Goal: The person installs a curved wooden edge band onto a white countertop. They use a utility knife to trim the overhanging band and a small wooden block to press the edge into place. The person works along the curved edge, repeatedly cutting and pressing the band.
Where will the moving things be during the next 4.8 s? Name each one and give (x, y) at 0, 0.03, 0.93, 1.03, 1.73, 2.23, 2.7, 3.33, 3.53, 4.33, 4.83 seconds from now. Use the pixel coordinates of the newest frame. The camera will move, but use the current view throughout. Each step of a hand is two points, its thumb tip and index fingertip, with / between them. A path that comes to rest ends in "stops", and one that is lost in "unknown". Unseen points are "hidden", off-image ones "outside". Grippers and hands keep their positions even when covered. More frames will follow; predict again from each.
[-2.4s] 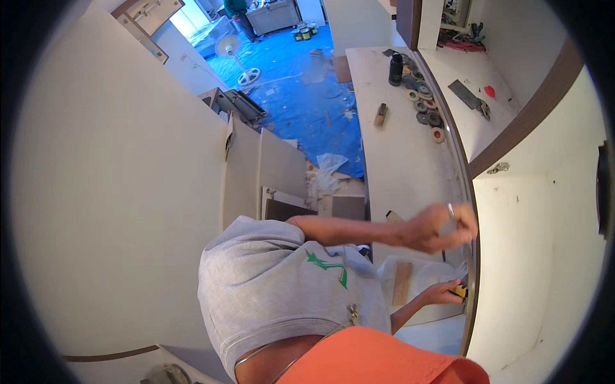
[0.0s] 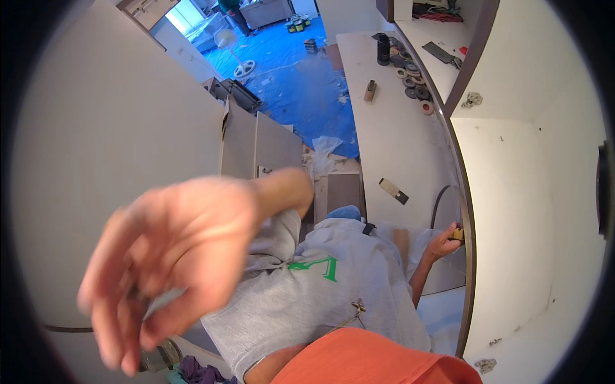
yellow utility knife: (457, 234) (458, 234) (455, 243) (457, 246) (423, 250) (405, 251) (386, 235) stops
flat dark blade with wooden handle: (393, 191) (393, 191) (393, 191) (393, 191) (393, 191) (393, 191) (393, 191) (393, 191) (393, 191) (407, 205) (422, 221)
curved brown edge band strip: (442, 195) (442, 195) (454, 195) (454, 196) (439, 173) (451, 180) (447, 188) (447, 188) (447, 188) (447, 188) (434, 173)
left hand: (142, 358)/outside (154, 328)/(150, 363) (455, 224)/(454, 226) (461, 226)/(458, 232) (463, 232)/(463, 232) (454, 234)/(453, 235) (372, 193)/(376, 191) (345, 161)/(350, 159) (336, 159)/(342, 157) (414, 182)/(422, 186) (471, 208)/(474, 216)
right hand: (455, 222)/(454, 223) (455, 223)/(453, 223) (450, 236)/(458, 245) (450, 236)/(458, 247) (462, 236)/(459, 238) (397, 248)/(402, 254) (377, 235)/(383, 240) (387, 223)/(393, 228) (392, 200)/(397, 213) (394, 195)/(394, 199) (438, 222)/(438, 240)

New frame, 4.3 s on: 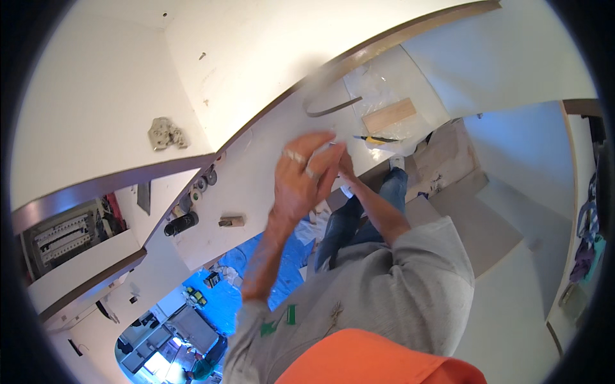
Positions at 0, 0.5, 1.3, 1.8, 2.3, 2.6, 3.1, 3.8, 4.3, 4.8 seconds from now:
flat dark blade with wooden handle: (346, 135) (365, 117) hidden hidden hidden hidden hidden hidden hidden (350, 83)
curved brown edge band strip: (311, 111) (305, 134) (308, 137) (309, 140) (302, 140) (298, 140) (304, 138) (313, 134) (316, 131) (319, 129)
left hand: (333, 159)/(336, 149) (335, 60)/(347, 50) (362, 62)/(357, 59) (372, 65)/(370, 61) (362, 70)/(364, 53) (353, 73)/(361, 57) (355, 71)/(361, 58) (349, 67)/(353, 55) stops
right hand: (333, 150)/(336, 147) (359, 96)/(376, 84) (363, 51)/(375, 45) (361, 49)/(376, 47) (367, 52)/(382, 47) (369, 53)/(383, 49) (374, 50)/(374, 41) (382, 48)/(368, 35) stops

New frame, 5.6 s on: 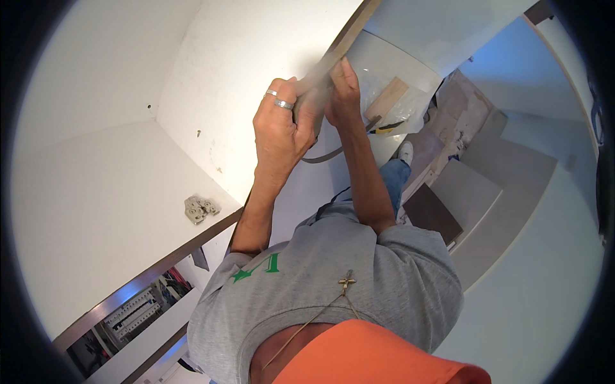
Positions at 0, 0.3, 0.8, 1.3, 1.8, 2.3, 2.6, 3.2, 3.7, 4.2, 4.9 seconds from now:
flat dark blade with wooden handle: (322, 108) (323, 101) (325, 102) (322, 100) (346, 76) (370, 118) (396, 123) (413, 139) (346, 65) (341, 64) (346, 55)
curved brown edge band strip: (309, 160) (317, 144) (317, 151) (313, 140) (313, 166) (299, 156) (299, 118) hidden hidden (457, 103) (457, 103)
left hand: (308, 92)/(309, 83) (308, 95)/(310, 86) (308, 93)/(310, 84) (307, 94)/(309, 86) (300, 96)/(302, 87) (318, 101)/(321, 89) (329, 97)/(327, 79) (414, 46)/(416, 16) (317, 59)/(307, 36) (340, 51)/(324, 17) (351, 45)/(339, 10)
right hand: (337, 58)/(320, 50) (338, 53)/(322, 43) (341, 55)/(323, 46) (342, 57)/(324, 48) (366, 37)/(349, 44) (384, 89)/(377, 89) (410, 96)/(405, 95) (415, 116)/(407, 111) (350, 34)/(338, 38) (351, 26)/(337, 17) (360, 15)/(342, 12)

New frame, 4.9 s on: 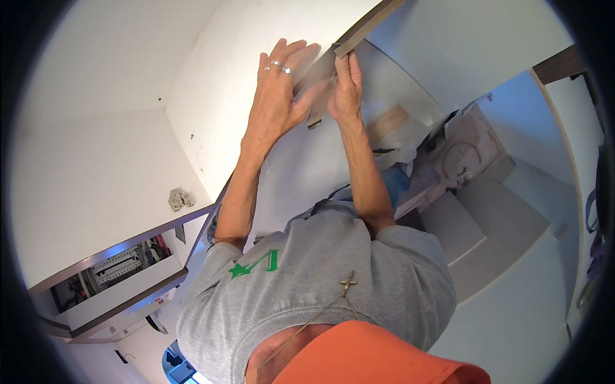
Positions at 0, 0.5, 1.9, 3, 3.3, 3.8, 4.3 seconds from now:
flat dark blade with wooden handle: (323, 91) (327, 108) (331, 84) (340, 76) (342, 76) (344, 77) (341, 72)
left hand: (323, 85)/(315, 50) (338, 60)/(348, 47) (327, 113)/(321, 104) (338, 96)/(334, 100) (340, 99)/(335, 101) (342, 96)/(338, 99) (336, 88)/(333, 90)
right hand: (343, 52)/(330, 45) (348, 53)/(334, 45) (351, 49)/(335, 47) (359, 41)/(344, 33) (361, 39)/(345, 33) (362, 41)/(351, 36) (360, 42)/(351, 32)

